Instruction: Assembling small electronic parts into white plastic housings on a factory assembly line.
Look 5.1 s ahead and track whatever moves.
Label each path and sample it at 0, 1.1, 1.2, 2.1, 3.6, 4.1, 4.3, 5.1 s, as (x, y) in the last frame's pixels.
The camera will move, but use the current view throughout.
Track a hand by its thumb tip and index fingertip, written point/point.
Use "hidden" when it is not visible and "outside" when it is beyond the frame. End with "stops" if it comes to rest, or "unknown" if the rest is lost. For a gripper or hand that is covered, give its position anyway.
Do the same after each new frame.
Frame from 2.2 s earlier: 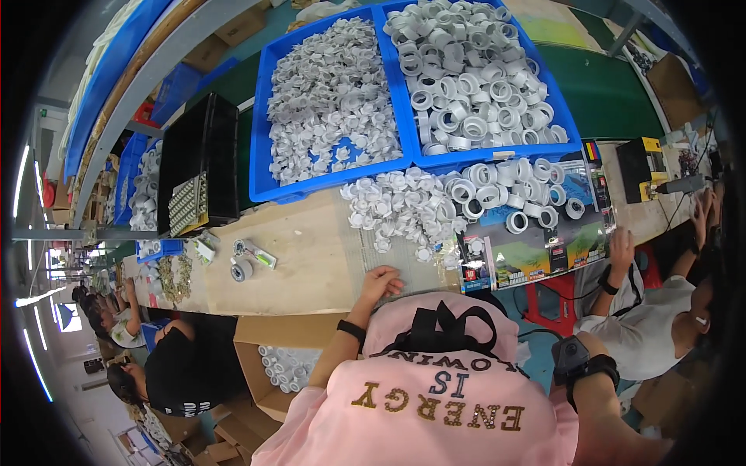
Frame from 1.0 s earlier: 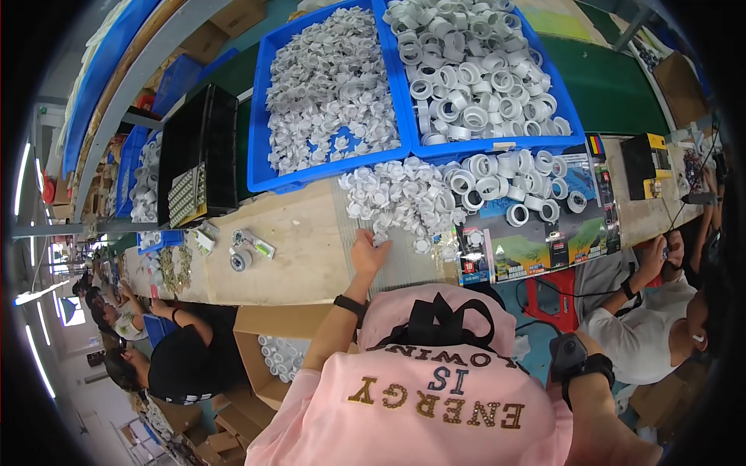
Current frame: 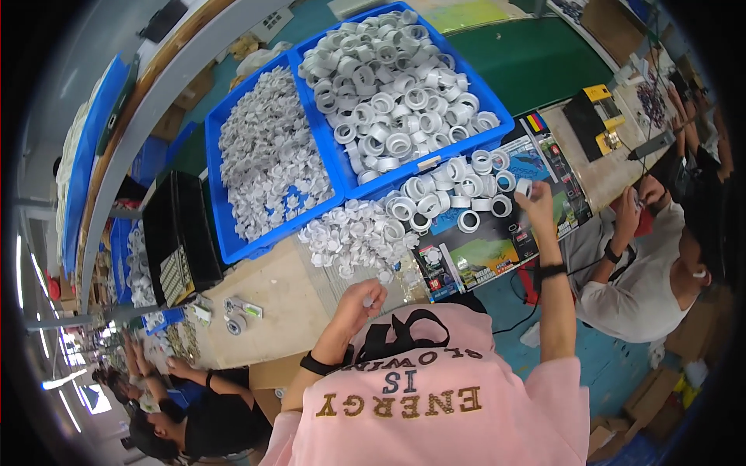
white round housing with red wire: (526, 188) (385, 310) (375, 311) (359, 310) (351, 315) (342, 316) (336, 303) (338, 315)
white threaded plastic collar: (421, 220) (421, 220) (421, 220) (425, 216) (385, 304) (379, 303) (365, 284) (370, 297)
left hand: (375, 284)/(374, 296) (377, 275)/(409, 276) (365, 277)/(399, 276) (366, 292)/(374, 285) (347, 302)/(358, 293) (334, 303)/(348, 293) (326, 279)/(353, 280) (318, 291)/(346, 290)
right hand: (518, 195)/(530, 183) (398, 330)/(390, 290) (392, 328)/(378, 289) (429, 220)/(430, 217) (379, 314)/(379, 292) (363, 322)/(363, 299) (357, 317)/(357, 275) (354, 326)/(349, 292)

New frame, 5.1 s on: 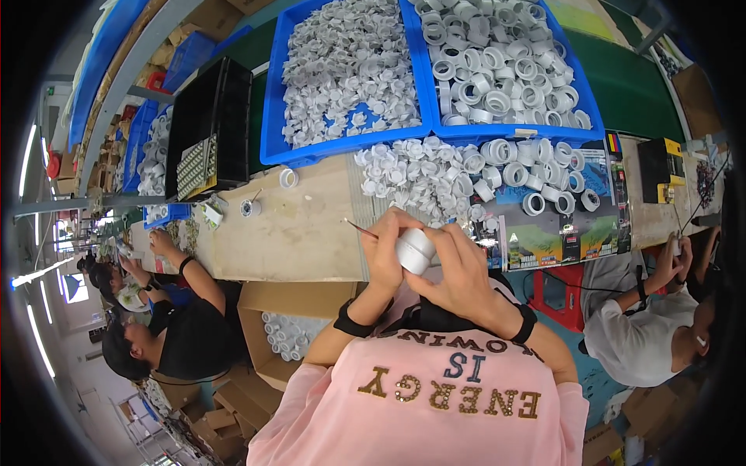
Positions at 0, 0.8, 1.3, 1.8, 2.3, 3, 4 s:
white round housing with red wire: (411, 255) (249, 207) (249, 207) hidden hidden hidden hidden
white round housing with red wire: (590, 200) (590, 200) (590, 200) (590, 200) (570, 215) (492, 232) (434, 259)
white plastic ring: (289, 178) (289, 178) (315, 182) (383, 203) (376, 203) stops
white threaded plastic collar: (420, 245) (255, 216) hidden hidden hidden hidden hidden
left hand: (392, 220)/(418, 229) (275, 221)/(254, 232) (323, 193)/(318, 190) (384, 217)/(381, 206) (436, 231)/(432, 218) (418, 236)/(415, 226) (429, 230)/(459, 232)
right hand: (415, 272)/(429, 232) (484, 261)/(492, 243) (538, 232)/(544, 226) (581, 198)/(602, 200) (575, 224)/(568, 210) (496, 244)/(495, 217) (437, 287)/(447, 242)

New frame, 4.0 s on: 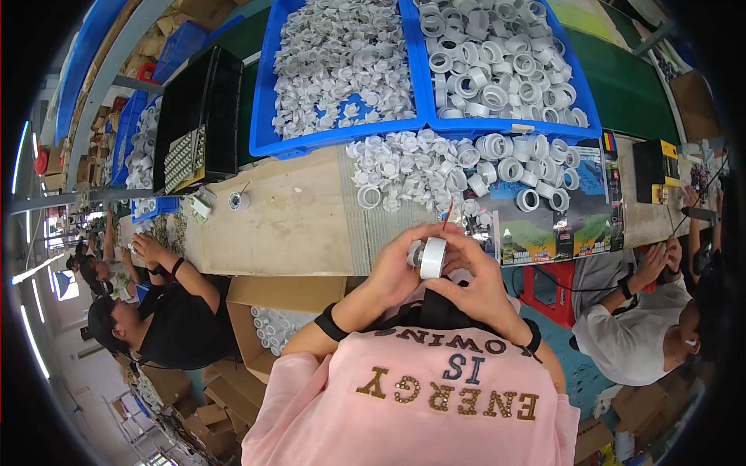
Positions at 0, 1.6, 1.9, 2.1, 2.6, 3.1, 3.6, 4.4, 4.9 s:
white round housing with red wire: (432, 257) (425, 239) (422, 241) (421, 243) (414, 261) (409, 235) (297, 228) (257, 241) (257, 241)
white plastic ring: hidden (284, 220) (284, 220) (284, 220) (284, 220) (284, 220) (284, 220) (296, 213) (351, 206)
white threaded plastic collar: hidden (439, 240) (438, 239) (436, 243) (429, 262) (412, 219) (303, 226) (261, 243) (261, 243)
left hand: (424, 226)/(454, 227) (419, 224)/(429, 222) (416, 222)/(427, 223) (412, 225)/(426, 227) (404, 241)/(422, 239) (397, 213)/(430, 216) (310, 224)/(296, 227) (316, 218)/(306, 215) (363, 221)/(351, 212)
right hand: (432, 284)/(442, 238) (447, 252)/(446, 219) (440, 261)/(449, 217) (434, 265)/(444, 225) (426, 289)/(438, 239) (424, 246)/(434, 211) (455, 259)/(464, 230) (461, 256)/(465, 236) (534, 209)/(538, 205)

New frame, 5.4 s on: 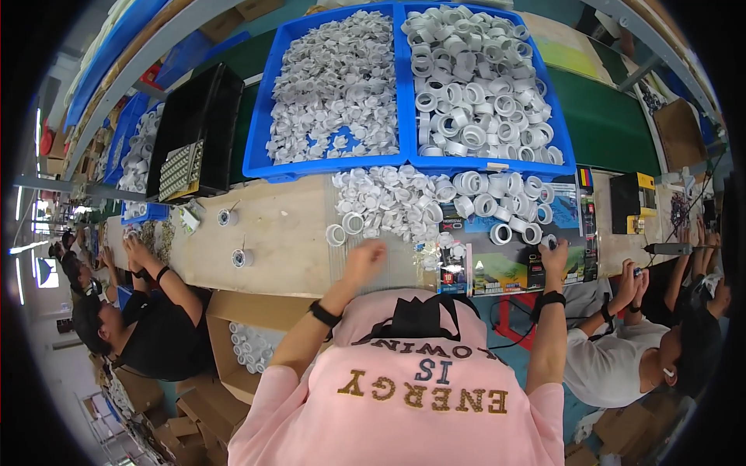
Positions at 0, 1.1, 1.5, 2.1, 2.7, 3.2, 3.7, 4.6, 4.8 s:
white round housing with red wire: (549, 242) (483, 256) (434, 257) (430, 261) (447, 262) (423, 259) (424, 258) (400, 254) (402, 262)
white threaded plastic collar: (501, 233) (501, 233) (501, 233) (501, 233) hidden hidden (499, 221) (420, 256) (420, 264)
left hand: (383, 254)/(383, 247) (429, 225)/(432, 221) (424, 229)/(436, 234) (428, 234)/(450, 240) (444, 225)/(459, 242) (435, 247)/(428, 244) (413, 236)/(436, 249) (409, 250)/(409, 238) (411, 255)/(413, 248)
right hand: (541, 246)/(558, 239) (484, 266)/(491, 242) (430, 277)/(447, 240) (426, 282)/(442, 245) (454, 277)/(462, 238) (504, 230)/(504, 209) (501, 228)/(504, 208) (427, 271)/(439, 247) (420, 285)/(426, 251)

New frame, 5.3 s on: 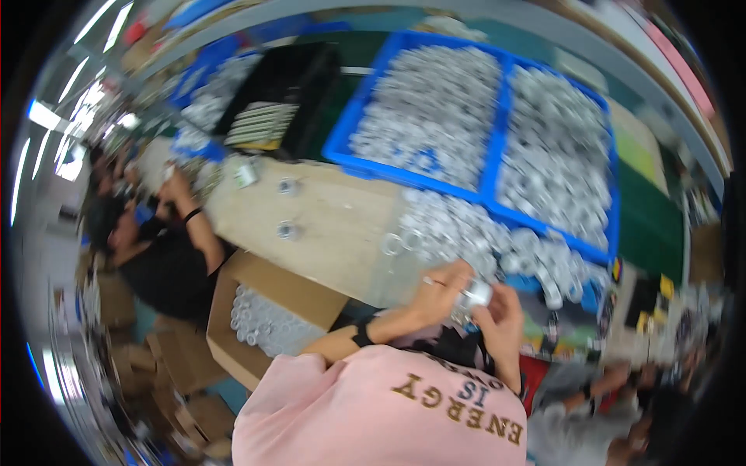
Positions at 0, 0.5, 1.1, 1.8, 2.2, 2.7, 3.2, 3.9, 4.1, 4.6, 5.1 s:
white round housing with red wire: (473, 294) (451, 291) (363, 231) (373, 210) (374, 220) (346, 224) (346, 255) (442, 289) (421, 288) (328, 243) (305, 231)
white threaded plastic collar: (481, 295) (465, 291) (378, 232) (382, 211) (370, 217) (353, 226) (360, 255) (454, 293) (421, 288) (332, 246) (308, 235)
left hand: (464, 274)/(468, 278) (452, 274)/(452, 279) (365, 219)/(377, 229) (367, 205)/(380, 209) (372, 208)/(381, 202) (352, 212)/(369, 222) (350, 230)/(366, 246) (430, 287)/(450, 272) (406, 275)/(440, 273) (336, 244)/(319, 238) (369, 269)/(364, 251)
right hand: (473, 311)/(488, 288) (466, 303)/(472, 283) (375, 244)/(385, 230) (380, 233)/(393, 202) (371, 233)/(402, 220) (338, 250)/(365, 234) (341, 279)/(372, 273) (442, 316)/(464, 289) (432, 320)/(457, 290) (472, 328)/(483, 314) (535, 315)/(541, 312)

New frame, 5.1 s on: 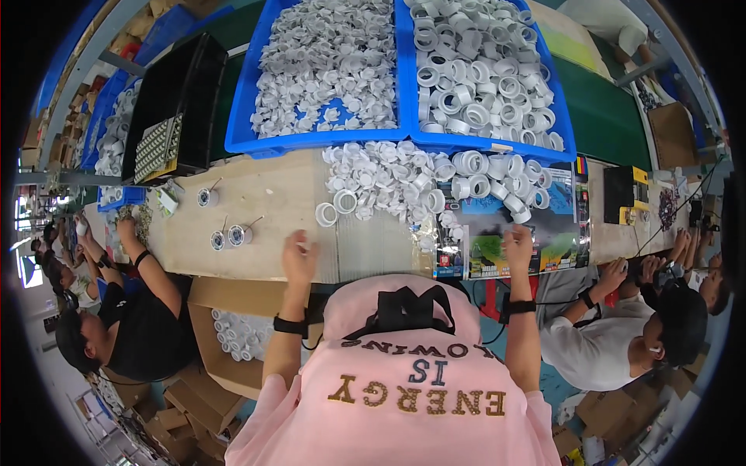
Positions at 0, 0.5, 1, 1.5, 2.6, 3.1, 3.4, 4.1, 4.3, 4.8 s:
left hand: (315, 247)/(303, 231) (376, 259)/(373, 252) (378, 241)/(380, 246) (384, 240)/(386, 245) (371, 244)/(372, 248) (380, 237)/(384, 240) (326, 220)/(328, 215) (208, 164)/(189, 165) stops
right hand: (505, 232)/(511, 227) (453, 234)/(467, 223) (454, 221)/(467, 230) (455, 224)/(465, 226) (426, 234)/(438, 238) (447, 225)/(454, 226) stops

